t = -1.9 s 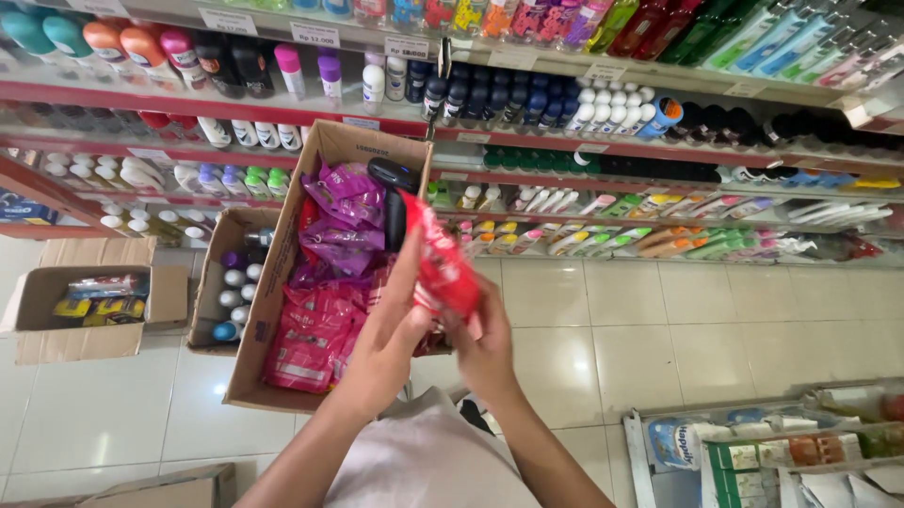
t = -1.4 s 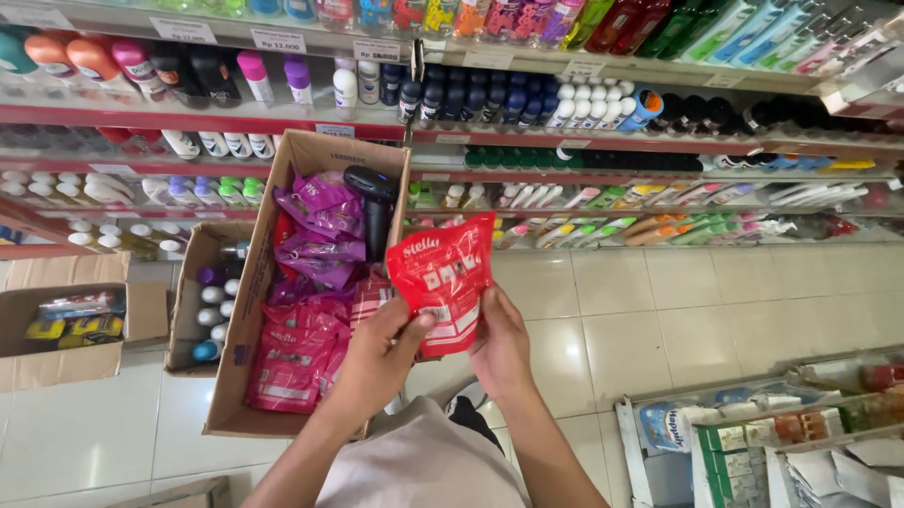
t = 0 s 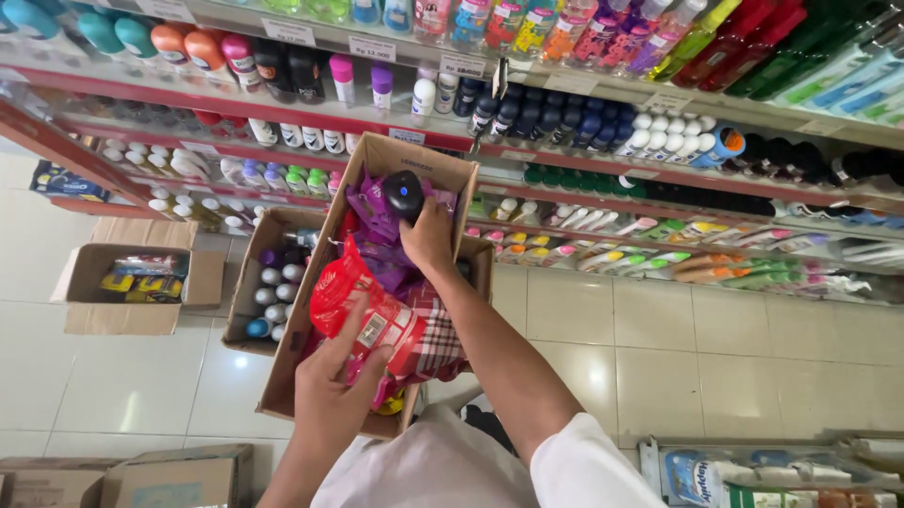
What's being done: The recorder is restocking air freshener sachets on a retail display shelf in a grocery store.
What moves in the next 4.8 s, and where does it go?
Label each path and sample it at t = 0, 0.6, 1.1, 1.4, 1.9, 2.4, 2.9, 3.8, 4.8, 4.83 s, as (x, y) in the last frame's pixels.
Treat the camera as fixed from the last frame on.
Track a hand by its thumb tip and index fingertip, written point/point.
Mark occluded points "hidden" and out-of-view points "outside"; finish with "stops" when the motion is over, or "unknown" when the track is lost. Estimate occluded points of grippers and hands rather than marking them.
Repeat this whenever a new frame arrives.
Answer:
red Stella air freshener sachet: (362, 310) (347, 279) (351, 278) (344, 291) (356, 324) (459, 321) (593, 370) (836, 314) outside outside
black handheld barcode scanner: (404, 198) (449, 304) (435, 351) (444, 242) (424, 192) (444, 190) stops
left hand: (388, 353)/(360, 293) (369, 316)/(334, 257) (375, 317)/(344, 261) (369, 326)/(336, 269) (379, 361)/(367, 317) (472, 394)/(481, 378) (570, 359)/(565, 331) (798, 288)/(797, 282) outside outside
right hand: (403, 217)/(426, 199) (447, 335)/(460, 282) (436, 381)/(451, 313) (430, 261)/(460, 217) (412, 214)/(449, 185) (478, 341)/(478, 324) (629, 368)/(622, 368) (877, 328)/(859, 321) outside outside

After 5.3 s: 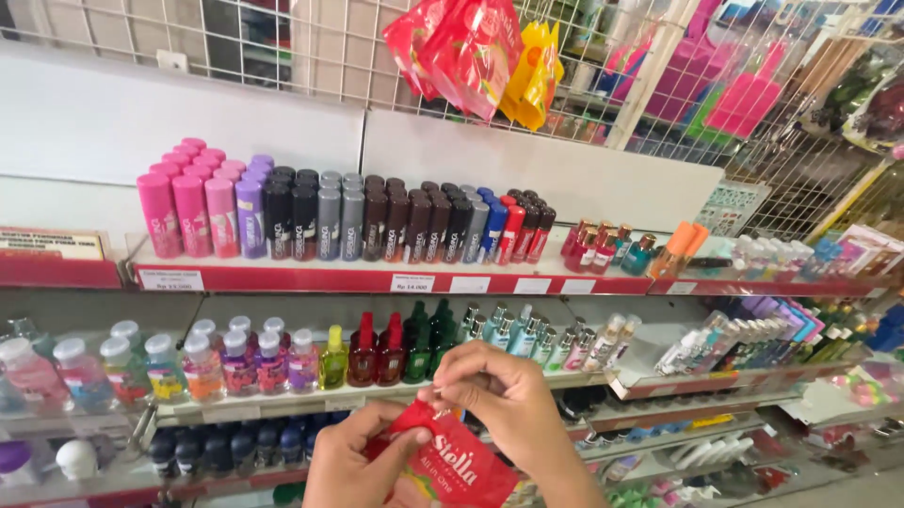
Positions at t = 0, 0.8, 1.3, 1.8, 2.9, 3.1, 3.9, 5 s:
red Stella air freshener sachet: (449, 463) (492, 101) (469, 28) (483, 16) (488, 18) (492, 18) (493, 56) hidden
left hand: (421, 432)/(415, 417) (436, 102)/(437, 110) (437, 16)/(445, 35) (424, 20)/(427, 34) (426, 27)/(424, 38) (432, 26)/(429, 34) (409, 109)/(411, 103) outside
right hand: (448, 387)/(447, 379) outside outside outside (559, 12)/(553, 20) (560, 15)/(555, 21) (509, 153)/(502, 154) outside

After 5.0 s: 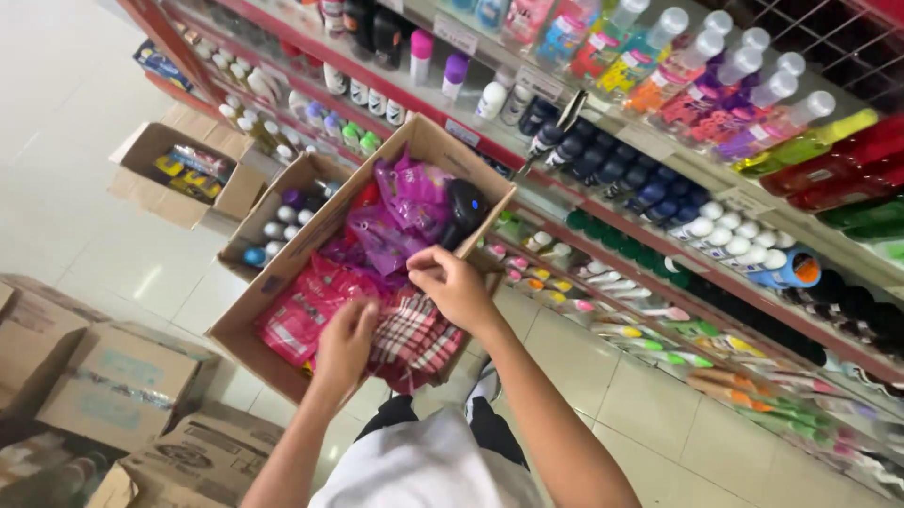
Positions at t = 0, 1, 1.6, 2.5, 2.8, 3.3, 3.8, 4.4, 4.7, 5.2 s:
red Stella air freshener sachet: (366, 196) (325, 185) (435, 264) (398, 347) (284, 323) (225, 312) (521, 385) (606, 364) (702, 403) outside
red and white plaid cloth: (415, 339) (415, 339) hidden hidden (388, 348) (456, 304) (591, 338) (632, 380) (678, 441) outside
left hand: (373, 307)/(373, 299) (303, 186)/(307, 192) (397, 284)/(394, 266) (346, 331)/(365, 345) (203, 325)/(247, 291) (169, 346)/(204, 309) (520, 450)/(565, 384) (571, 363)/(621, 382) (655, 392)/(704, 416) (770, 507)/(791, 499)
right hand: (414, 277)/(412, 268) (371, 228)/(374, 197) (469, 302)/(461, 273) (474, 332)/(453, 326) (363, 329)/(373, 284) (455, 306)/(452, 284) (555, 424)/(610, 359) (601, 421)/(658, 396) (660, 470)/(716, 461) outside

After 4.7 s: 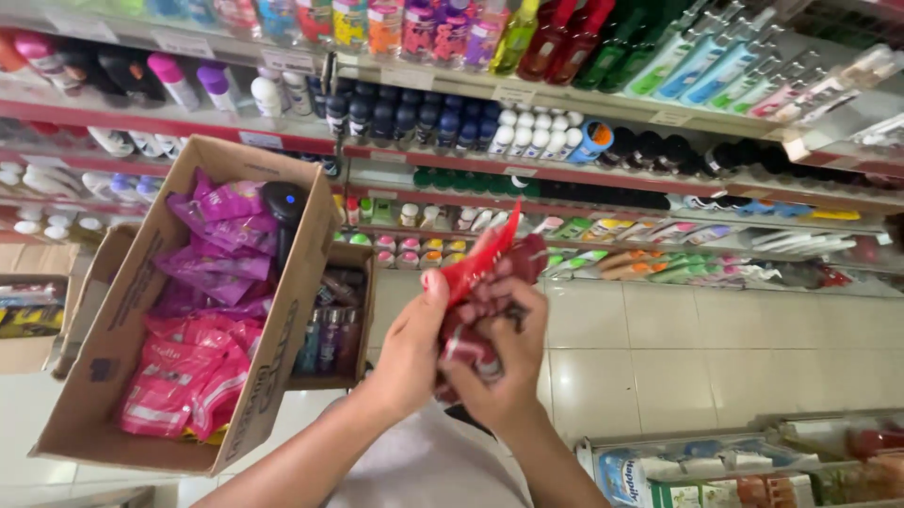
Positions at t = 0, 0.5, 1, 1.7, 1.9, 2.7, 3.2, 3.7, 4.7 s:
red Stella air freshener sachet: (477, 261) (598, 298) (624, 336) (636, 355) (655, 309) (693, 336) (654, 275) (672, 332) (648, 311)
red and white plaid cloth: (494, 303) (642, 295) (689, 291) (721, 326) (680, 368) (732, 290) (684, 342) (715, 320) (701, 305)
left hand: (432, 272)/(497, 272) (570, 312)/(604, 300) (600, 323)/(630, 339) (602, 344)/(627, 350) (630, 350)/(642, 339) (677, 351)/(699, 327) (626, 340)/(644, 325) (655, 354)/(672, 331) (627, 335)/(654, 311)
right hand: (461, 331)/(494, 298) (631, 315)/(653, 286) (679, 317)/(709, 303) (699, 352)/(739, 333) (696, 381)/(742, 357) (735, 313)/(745, 293) (691, 382)/(752, 345) (727, 364)/(743, 316) (700, 336)/(720, 312)

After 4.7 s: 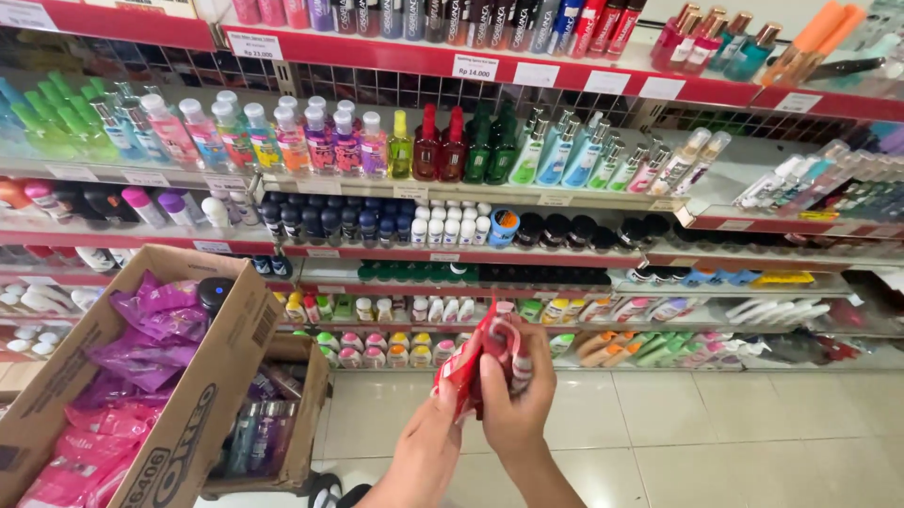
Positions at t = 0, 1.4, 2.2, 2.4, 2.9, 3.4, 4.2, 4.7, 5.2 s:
red Stella air freshener sachet: (466, 364) (440, 319) (385, 337) (354, 301) (291, 297) (267, 301) (318, 313) (279, 320) (311, 310)
red and white plaid cloth: (508, 353) (525, 341) (412, 320) (432, 357) (331, 345) (275, 326) (356, 350) (288, 359) (281, 320)
left hand: (440, 386)/(480, 366) (389, 331)/(412, 290) (396, 360)/(398, 311) (296, 280)/(338, 257) (258, 282)/(303, 279) (243, 307)/(295, 307) (243, 295)/(266, 283) (237, 303)/(299, 311) (266, 341)/(331, 338)
right hand: (477, 373)/(490, 349) (520, 335)/(528, 313) (400, 354)/(414, 300) (431, 355)/(430, 348) (331, 382)/(316, 341) (255, 379)/(270, 321) (334, 358)/(353, 350) (255, 387)/(295, 348) (232, 361)/(291, 297)

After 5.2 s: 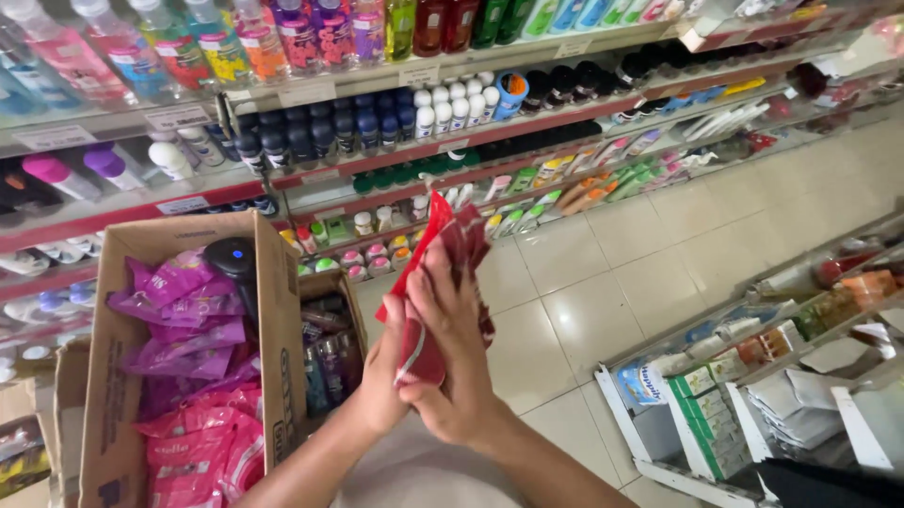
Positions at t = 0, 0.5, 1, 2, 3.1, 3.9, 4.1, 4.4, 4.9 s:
red Stella air freshener sachet: (420, 254) (456, 311) (403, 253) (355, 227) (478, 206) (532, 165) (528, 178) (528, 193) (516, 221)
red and white plaid cloth: (452, 282) (486, 252) (516, 288) (465, 299) (532, 283) (569, 290) (572, 267) (585, 247) (623, 208)
left hand: (394, 304)/(445, 277) (446, 321)/(468, 267) (341, 244)/(402, 214) (272, 213)/(317, 166) (509, 238)/(490, 212) (561, 214)/(544, 191) (564, 215)/(548, 192) (563, 223)/(545, 197) (517, 243)/(524, 236)
right hand: (427, 345)/(442, 251) (479, 300)/(501, 220) (534, 288)/(528, 249) (467, 310)/(480, 270) (522, 299)/(536, 243) (564, 302)/(549, 254) (568, 277)/(570, 223) (579, 260)/(590, 205) (601, 263)/(628, 189)

